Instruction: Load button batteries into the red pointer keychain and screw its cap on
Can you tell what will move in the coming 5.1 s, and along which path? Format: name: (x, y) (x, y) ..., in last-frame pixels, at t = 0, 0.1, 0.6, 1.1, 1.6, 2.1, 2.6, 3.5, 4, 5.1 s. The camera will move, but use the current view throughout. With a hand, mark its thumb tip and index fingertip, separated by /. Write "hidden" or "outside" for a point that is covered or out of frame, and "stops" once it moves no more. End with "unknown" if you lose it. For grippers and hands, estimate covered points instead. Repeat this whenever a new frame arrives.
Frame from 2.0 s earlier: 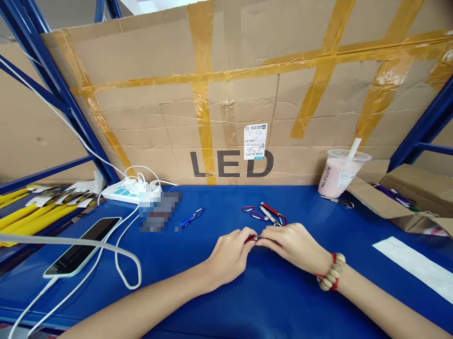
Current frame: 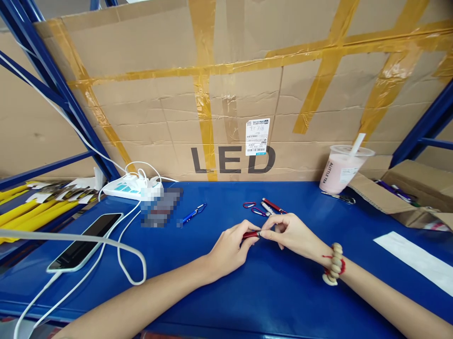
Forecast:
right hand: (258, 232)/(262, 236) (258, 229)/(261, 233) (260, 227)/(260, 225) (263, 232)/(261, 233) (262, 234)/(263, 237) (259, 231)/(261, 232) (259, 229)/(257, 229) (273, 226)/(263, 229) (273, 226)/(262, 230) (266, 232)/(262, 232)

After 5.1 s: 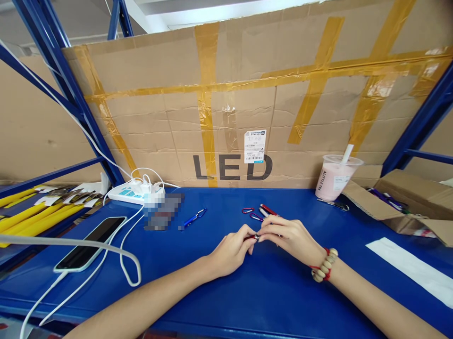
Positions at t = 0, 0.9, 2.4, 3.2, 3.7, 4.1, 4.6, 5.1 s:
right hand: (262, 234)/(259, 235) (260, 238)/(261, 236) (256, 240)/(260, 243) (258, 239)/(261, 241) (257, 243)/(260, 245) (255, 239)/(261, 245) (256, 236)/(258, 232) (259, 237)/(260, 242)

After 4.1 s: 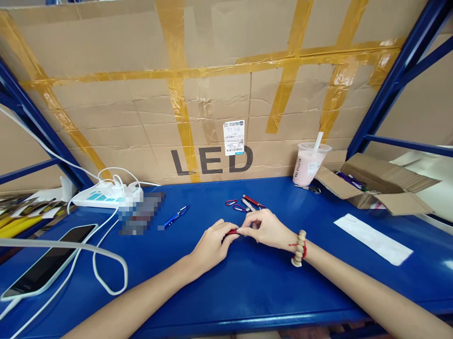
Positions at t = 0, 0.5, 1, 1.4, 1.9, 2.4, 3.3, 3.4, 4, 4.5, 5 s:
red pointer keychain: (231, 232) (233, 228) (232, 231) (230, 234) (230, 231) (230, 228) (222, 222) stops
blue-purple carabiner clip: (239, 208) (239, 208) (239, 208) (239, 208) (239, 208) (239, 208) (239, 208) (239, 208) (238, 210) (237, 217) (238, 215)
left hand: (236, 232)/(241, 234) (235, 227)/(241, 230) (235, 233)/(239, 235) (235, 234)/(230, 238) (234, 232)/(232, 235) (235, 230)/(235, 229) (232, 218)/(232, 219) (232, 218)/(233, 219) (233, 219)/(229, 224) (232, 220)/(224, 225) (232, 221)/(224, 225)
right hand: (236, 231)/(242, 235) (236, 228)/(239, 224) (240, 229)/(241, 233) (237, 231)/(240, 232) (237, 229)/(239, 230) (238, 227)/(239, 226) (240, 225)/(237, 209) (240, 225)/(238, 210) (241, 223)/(239, 212) (243, 223)/(240, 220) (232, 224)/(227, 203)

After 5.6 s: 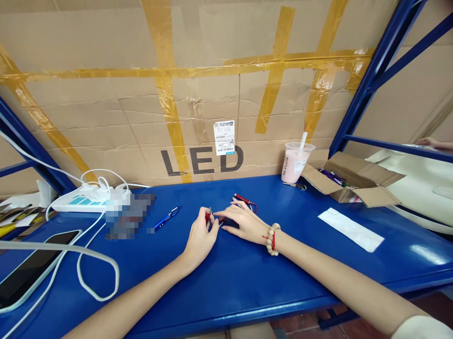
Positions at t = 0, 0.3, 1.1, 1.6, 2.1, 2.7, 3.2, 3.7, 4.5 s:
red pointer keychain: (208, 218) (208, 215) (209, 220) (212, 222) (217, 220) (214, 217) (220, 224) (221, 224) (222, 213)
red carabiner clip: (219, 218) (222, 219) hidden hidden (226, 206) (222, 210) hidden hidden hidden
blue-purple carabiner clip: (222, 224) (222, 224) (222, 225) (223, 224) (229, 213) hidden hidden hidden hidden
left hand: (217, 218)/(212, 220) (219, 218)/(213, 219) (220, 215)/(212, 225) (223, 218)/(214, 227) (223, 217)/(223, 223) (220, 216)/(222, 218) (221, 224)/(222, 223) (224, 224)/(223, 224) (222, 220)/(217, 211)
right hand: (222, 227)/(214, 217) (224, 226)/(225, 227) (223, 227)/(219, 219) (224, 224)/(226, 226) (234, 210)/(227, 205) (228, 217)/(219, 209) (225, 226)/(217, 215) (233, 224)/(217, 215) (232, 211)/(225, 206)

